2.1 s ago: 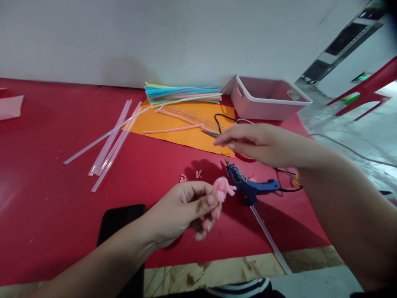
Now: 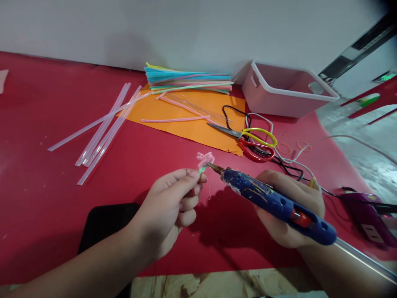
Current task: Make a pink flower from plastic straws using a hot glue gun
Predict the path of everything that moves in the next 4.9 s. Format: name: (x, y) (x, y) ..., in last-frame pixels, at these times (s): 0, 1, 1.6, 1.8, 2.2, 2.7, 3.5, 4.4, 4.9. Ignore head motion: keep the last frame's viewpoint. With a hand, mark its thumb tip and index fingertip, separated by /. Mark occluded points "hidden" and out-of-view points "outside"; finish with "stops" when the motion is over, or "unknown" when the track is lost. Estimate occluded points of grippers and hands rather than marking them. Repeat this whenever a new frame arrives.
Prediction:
pink flower on wire stem: (205, 161) (204, 160) (205, 160) (205, 161) (205, 161) (205, 161) (177, 145) (184, 147) (191, 151)
blue hot glue gun: (275, 204) (274, 207) (276, 206) (279, 208) (282, 205) (277, 208) (247, 183) (241, 171) (241, 171)
small pink petal piece: (203, 175) (203, 175) (203, 175) (203, 175) (203, 175) (203, 175) (203, 175) (205, 175) (232, 199)
left hand: (198, 174)/(202, 183) (198, 172)/(201, 183) (198, 172)/(203, 185) (198, 173)/(202, 185) (199, 173)/(202, 186) (199, 173)/(203, 186) (177, 161)/(177, 166) (182, 163)/(183, 169) (190, 167)/(192, 174)
right hand: (259, 202)/(257, 196) (258, 205)/(253, 198) (258, 202)/(257, 198) (261, 205)/(260, 199) (261, 202)/(262, 199) (260, 205)/(260, 200) (273, 187)/(252, 174) (207, 169)/(215, 171) (231, 201)/(239, 188)

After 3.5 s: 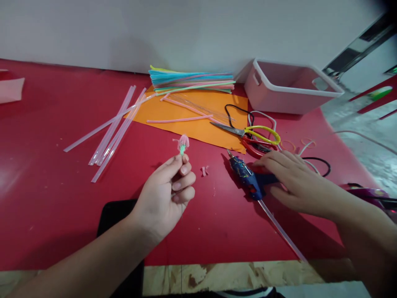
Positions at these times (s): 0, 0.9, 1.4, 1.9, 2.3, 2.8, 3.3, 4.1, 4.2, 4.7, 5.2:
pink flower on wire stem: (183, 143) (189, 145) (196, 149) (213, 156) (215, 159) (215, 159) (223, 167) (226, 176) (227, 176) (228, 177) (229, 179)
blue hot glue gun: (251, 180) (244, 166) stops
small pink petal piece: (207, 171) (210, 170) (235, 191) (233, 191) (233, 191) (231, 191) (237, 194) (235, 186) (235, 186) (235, 180) (235, 181)
left hand: (183, 158)/(183, 163) (187, 160)/(189, 165) (195, 164)/(197, 170) (211, 169)/(209, 181) (212, 170)/(212, 181) (214, 169)/(209, 182) (225, 180)/(215, 184) (235, 192)/(224, 196) (235, 194)/(224, 198) (234, 192)/(224, 198) (236, 196)/(224, 200)
right hand: (276, 183)/(255, 170) (211, 164)/(219, 167) (235, 194)/(242, 181) (244, 186)/(237, 183) (249, 188)/(243, 180) (235, 193)/(235, 189) (242, 192)/(241, 193) (243, 183)/(242, 182) stops

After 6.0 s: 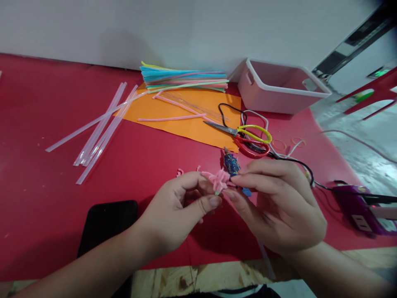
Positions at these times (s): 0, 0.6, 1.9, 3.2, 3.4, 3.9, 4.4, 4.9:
pink flower on wire stem: (220, 181) (204, 162) (229, 196) (226, 187) (227, 188) (227, 189) (225, 186) (205, 160)
left hand: (221, 200)/(211, 203) (209, 178)/(199, 179) (208, 192)/(212, 209) (207, 193)/(213, 200) (208, 194)/(213, 201) (208, 194)/(212, 202) (209, 194)/(212, 192) (208, 176)/(201, 178)
right hand: (230, 187)/(234, 182) (206, 208)/(204, 210) (230, 201)/(233, 195) (233, 190)/(232, 185) (235, 189)/(230, 184) (234, 191)/(231, 186) (231, 189)/(228, 186) (261, 179)/(246, 164)

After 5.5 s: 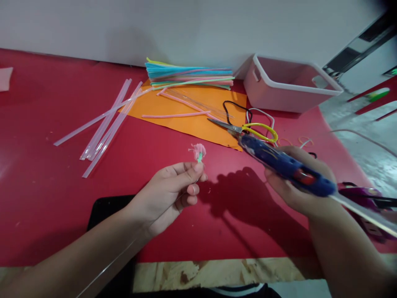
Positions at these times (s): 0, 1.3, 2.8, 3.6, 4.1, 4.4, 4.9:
pink flower on wire stem: (199, 152) (211, 162) (212, 161) (213, 161) (212, 161) (196, 145) (179, 135)
blue hot glue gun: (284, 165) (290, 183) (296, 193) (296, 197) (288, 199) (263, 172) (235, 168)
left hand: (203, 166)/(202, 173) (213, 179)/(204, 183) (214, 179)/(206, 185) (216, 179)/(206, 184) (215, 177)/(208, 184) (201, 163)/(194, 167) (185, 153)/(183, 154)
right hand: (265, 174)/(263, 161) (271, 188)/(268, 186) (276, 193)/(269, 185) (277, 198)/(273, 192) (275, 196)/(265, 188) (267, 181)/(255, 164) (227, 164)/(218, 165)

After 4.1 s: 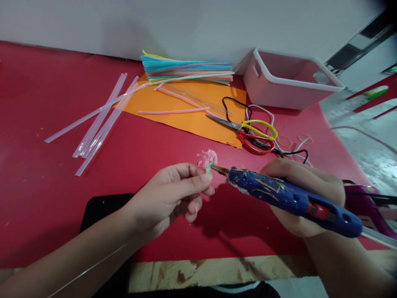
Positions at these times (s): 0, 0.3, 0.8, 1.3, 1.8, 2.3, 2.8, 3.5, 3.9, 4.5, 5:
pink flower on wire stem: (210, 159) (193, 142) (175, 131) (186, 139) (213, 166) (214, 169) (219, 175) (223, 179) (223, 180) (223, 175) (224, 175)
blue hot glue gun: (289, 199) (262, 170) (234, 165) stops
small pink petal piece: hidden (200, 165) (200, 165) (217, 169) (235, 174) (237, 184) (232, 184) (230, 185) (230, 184) (229, 180) (230, 180)
left hand: (213, 175)/(205, 183) (199, 160)/(191, 165) (182, 150)/(180, 151) (193, 154)/(186, 161) (218, 181)/(209, 187) (220, 185)/(210, 188) (224, 193)/(212, 196) (229, 199)/(217, 203) (229, 203)/(217, 206) (227, 197)/(215, 195) (226, 193)/(216, 196)
right hand: (274, 195)/(264, 186) (266, 179)/(254, 162) (225, 162)/(216, 163) (212, 152)/(201, 154) (237, 171)/(240, 167) (239, 180)/(239, 177) (240, 190)/(242, 187) (236, 187)/(236, 185) (235, 186)/(236, 186) (233, 188)/(232, 179) (236, 183)/(234, 179)

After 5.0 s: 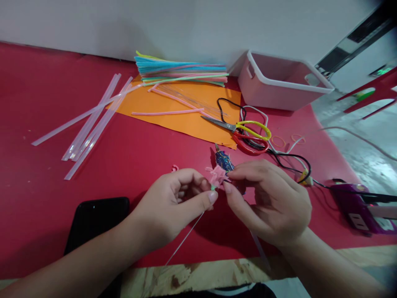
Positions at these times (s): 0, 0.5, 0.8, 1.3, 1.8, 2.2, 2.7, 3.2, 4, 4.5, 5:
pink flower on wire stem: (217, 177) (220, 181) (220, 181) (221, 182) (221, 183) (210, 173) (216, 193) (225, 212) (188, 165) (177, 143) (191, 150)
blue hot glue gun: (226, 165) (226, 165) (226, 165) (226, 165) (226, 165) (226, 165) (226, 165) (226, 165) (226, 165) (232, 177) (277, 180)
left hand: (219, 195)/(209, 198) (221, 197)/(210, 200) (221, 197)/(211, 200) (218, 198)/(209, 199) (215, 200)/(210, 200) (212, 187)/(205, 190) (204, 186)/(207, 204) (216, 203)/(216, 212) (206, 170)/(193, 175) (191, 158)/(184, 162) (200, 166)/(196, 180)
right hand: (229, 185)/(227, 181) (229, 190)/(233, 194) (228, 188)/(232, 194) (228, 188)/(232, 198) (229, 189)/(230, 201) (225, 197)/(234, 187) (240, 198)/(242, 218) (203, 220)/(218, 236) (210, 194)/(204, 191) (257, 177)/(239, 168) (256, 181)/(257, 175)

